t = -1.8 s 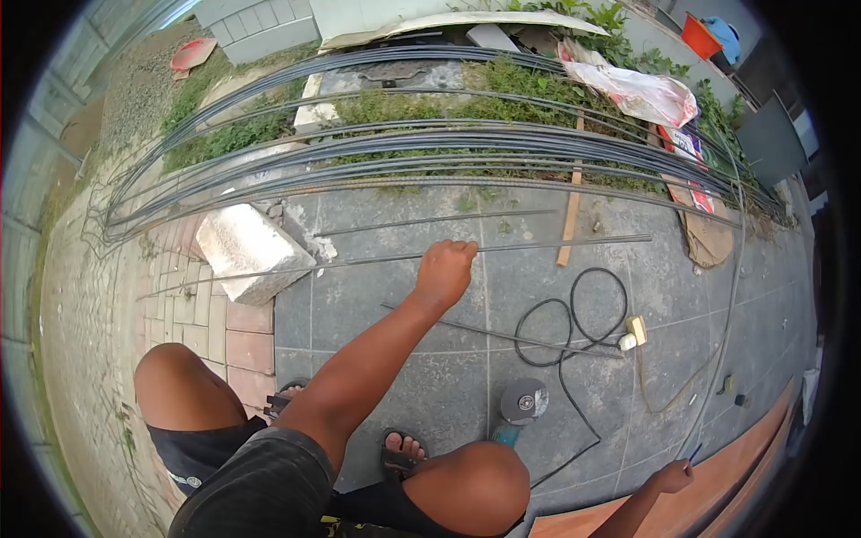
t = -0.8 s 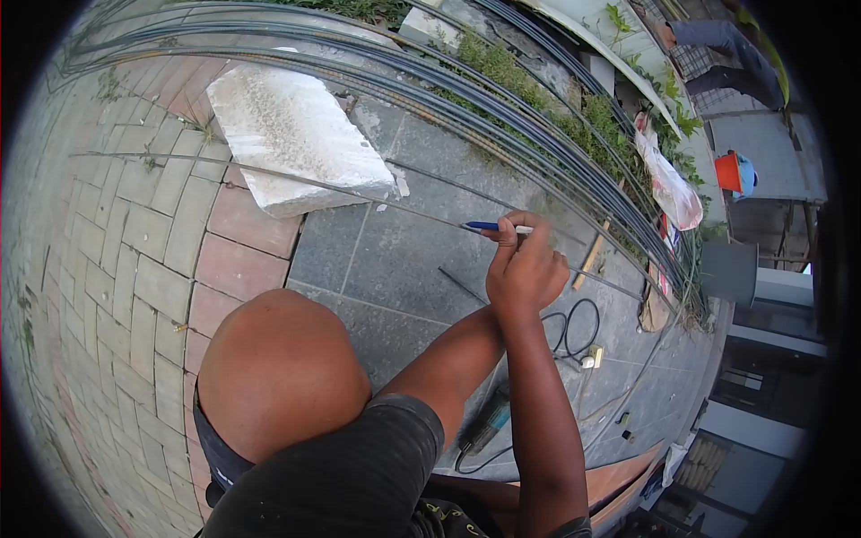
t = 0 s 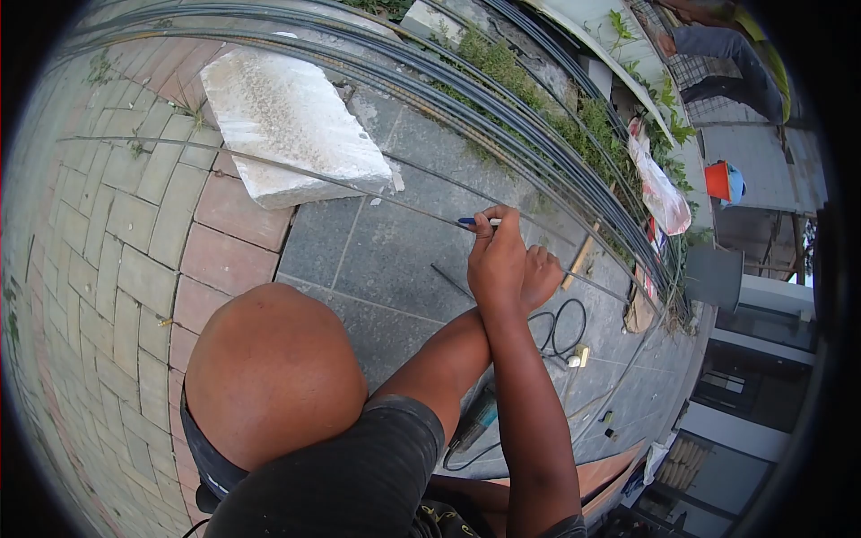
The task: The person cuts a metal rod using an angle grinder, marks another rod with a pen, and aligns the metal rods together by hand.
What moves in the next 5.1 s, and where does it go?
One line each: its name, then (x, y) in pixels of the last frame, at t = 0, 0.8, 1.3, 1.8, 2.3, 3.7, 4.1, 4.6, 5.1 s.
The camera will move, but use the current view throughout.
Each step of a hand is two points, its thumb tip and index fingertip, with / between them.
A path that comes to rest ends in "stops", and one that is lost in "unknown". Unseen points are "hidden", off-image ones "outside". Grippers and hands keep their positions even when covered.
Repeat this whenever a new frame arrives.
blue and white pen: (479, 221) (468, 223) (465, 224) (467, 223) (574, 236) hidden hidden (736, 276) (607, 121)
long thin metal rod: (379, 195) (382, 195) (385, 195) (385, 194) (382, 196) (349, 186) (349, 184) (342, 181) (305, 174)
short metal rod: (556, 266) (555, 267) (555, 267) (556, 265) (549, 259) (325, 149) (299, 170) (291, 169) (245, 158)
right hand: (479, 218)/(491, 217) (466, 218)/(480, 218) (465, 218)/(477, 217) (466, 220)/(478, 219) (586, 232)/(588, 236) unknown

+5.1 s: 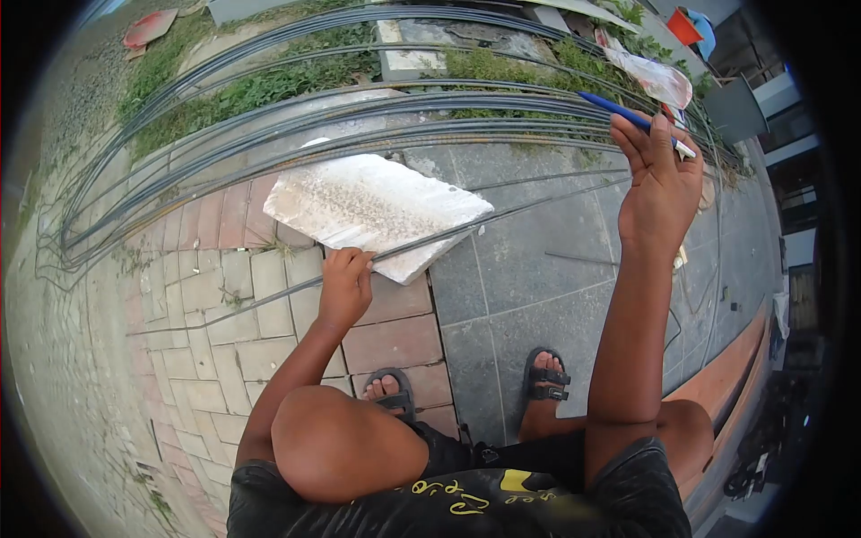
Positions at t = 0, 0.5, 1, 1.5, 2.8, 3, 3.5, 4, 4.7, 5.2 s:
blue and white pen: (638, 121) (238, 266) (236, 292) stops
long thin metal rod: (424, 242) (365, 264) (354, 268) (347, 268) stops
short metal rod: (377, 257) (333, 277) (343, 274) (337, 276) (320, 286) stops
left hand: (367, 266)/(373, 255) (372, 274)/(369, 262) (379, 278)/(365, 273) (375, 271)/(366, 264) (359, 284)/(354, 264) (372, 280)/(362, 259) (358, 282)/(352, 263) (361, 282)/(355, 266) (359, 281)/(359, 263) (363, 281)/(362, 261)
right hand: (660, 119)/(660, 122) (237, 266)/(239, 248) (239, 293)/(230, 280) (241, 285)/(220, 254) (238, 284)/(216, 252) (237, 285)/(215, 252) (233, 285)/(210, 253) (234, 285)/(214, 253) (236, 284)/(210, 255) (232, 285)/(208, 258)

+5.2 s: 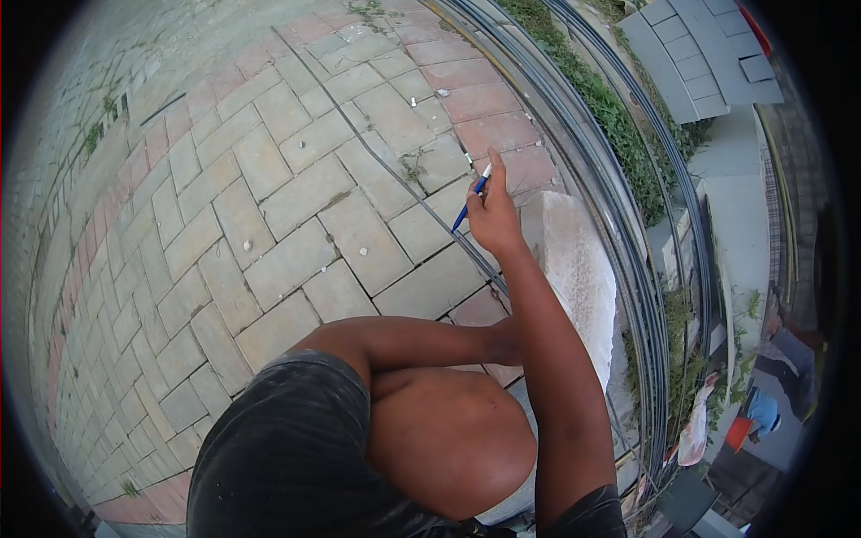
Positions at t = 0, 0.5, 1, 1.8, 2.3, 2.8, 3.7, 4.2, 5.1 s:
blue and white pen: (471, 200) (475, 199) (475, 201) (647, 261) (583, 409) (560, 331) (599, 454) (639, 448) (623, 431)
long thin metal rod: (502, 291) (503, 291) (503, 291) (508, 291) (523, 304) (537, 298) (543, 384) (587, 379) (589, 359)
short metal rod: (525, 311) (526, 311) (526, 312) (527, 313) (502, 279) (462, 158) (509, 334) (532, 327) (555, 312)
left hand: (554, 358)/(564, 345) (553, 358)/(564, 345) (554, 358)/(562, 344) (527, 336)/(540, 335) (480, 266)/(495, 267) (387, 152)/(401, 148) (470, 296)/(484, 300) (491, 267)/(509, 275) (519, 258)/(528, 264)
right hand: (474, 193)/(494, 151) (478, 194)/(501, 150) (478, 197)/(500, 156) (638, 268)/(654, 227) (562, 406)/(568, 394) (541, 321)/(547, 312) (592, 451)/(593, 449) (632, 441)/(634, 438) (619, 422)/(622, 422)

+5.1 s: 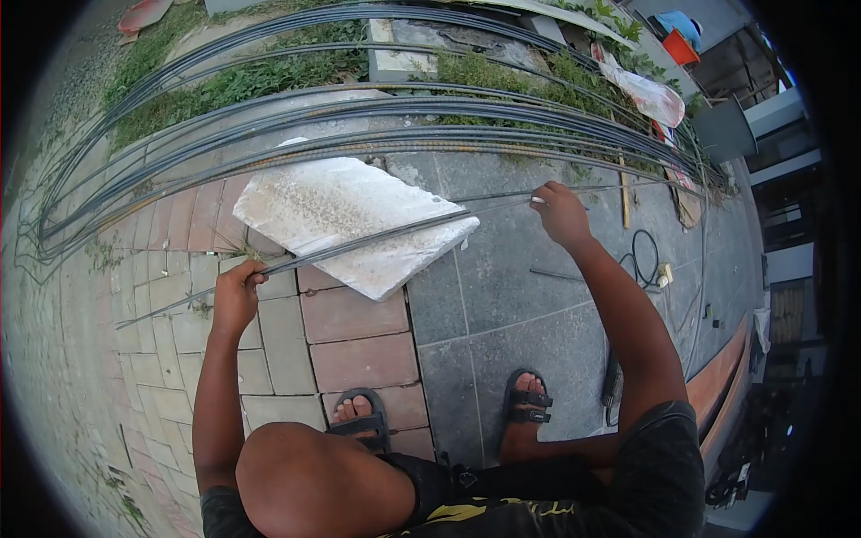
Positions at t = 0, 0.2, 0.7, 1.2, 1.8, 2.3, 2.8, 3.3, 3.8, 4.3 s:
blue and white pen: (554, 203) (554, 203) (552, 202) (550, 203) (527, 171) (397, 242) (327, 241) (336, 237) (451, 350) (450, 346)
long thin metal rod: (404, 230) (404, 230) (403, 232) (403, 233) (379, 239) (314, 256) (300, 261) (337, 253) (353, 237) (363, 235)
short metal rod: (336, 249) (327, 251) (305, 262) (307, 260) (305, 260) (299, 252) (297, 253) (321, 256) (286, 221) (288, 202)
left hand: (255, 276)/(263, 269) (251, 277)/(257, 271) (240, 284)/(248, 276) (242, 283)/(250, 274) (236, 284)/(248, 271) (243, 285)/(249, 275) (242, 285)/(248, 277) (241, 294)/(251, 282) (235, 252)/(244, 248) (240, 245)/(236, 226)
right hand: (539, 203)/(541, 200) (536, 204)/(538, 202) (536, 205)/(537, 202) (536, 205)/(538, 202) (513, 177)/(506, 167) (382, 260)/(360, 247) (294, 269)/(299, 260) (303, 264)/(303, 252) (440, 367)/(438, 357) (492, 209)/(501, 197)

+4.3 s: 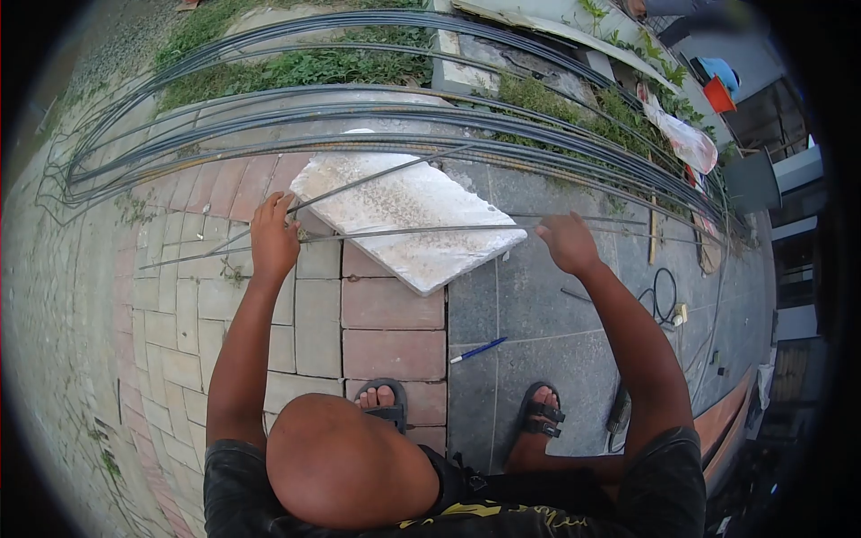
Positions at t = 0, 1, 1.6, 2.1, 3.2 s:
long thin metal rod: (420, 230) (428, 297) (448, 342) (459, 353) (499, 360)
short metal rod: (336, 191) (320, 183) stops
left hand: (297, 218)/(296, 199) (379, 308)/(347, 325) (409, 339)/(392, 354) (418, 345)/(400, 363) (407, 344)/(392, 358)
right hand: (540, 225)/(548, 216) (546, 272)/(562, 275) (554, 328)/(570, 327) (557, 343)/(577, 338) (543, 362)/(561, 366)

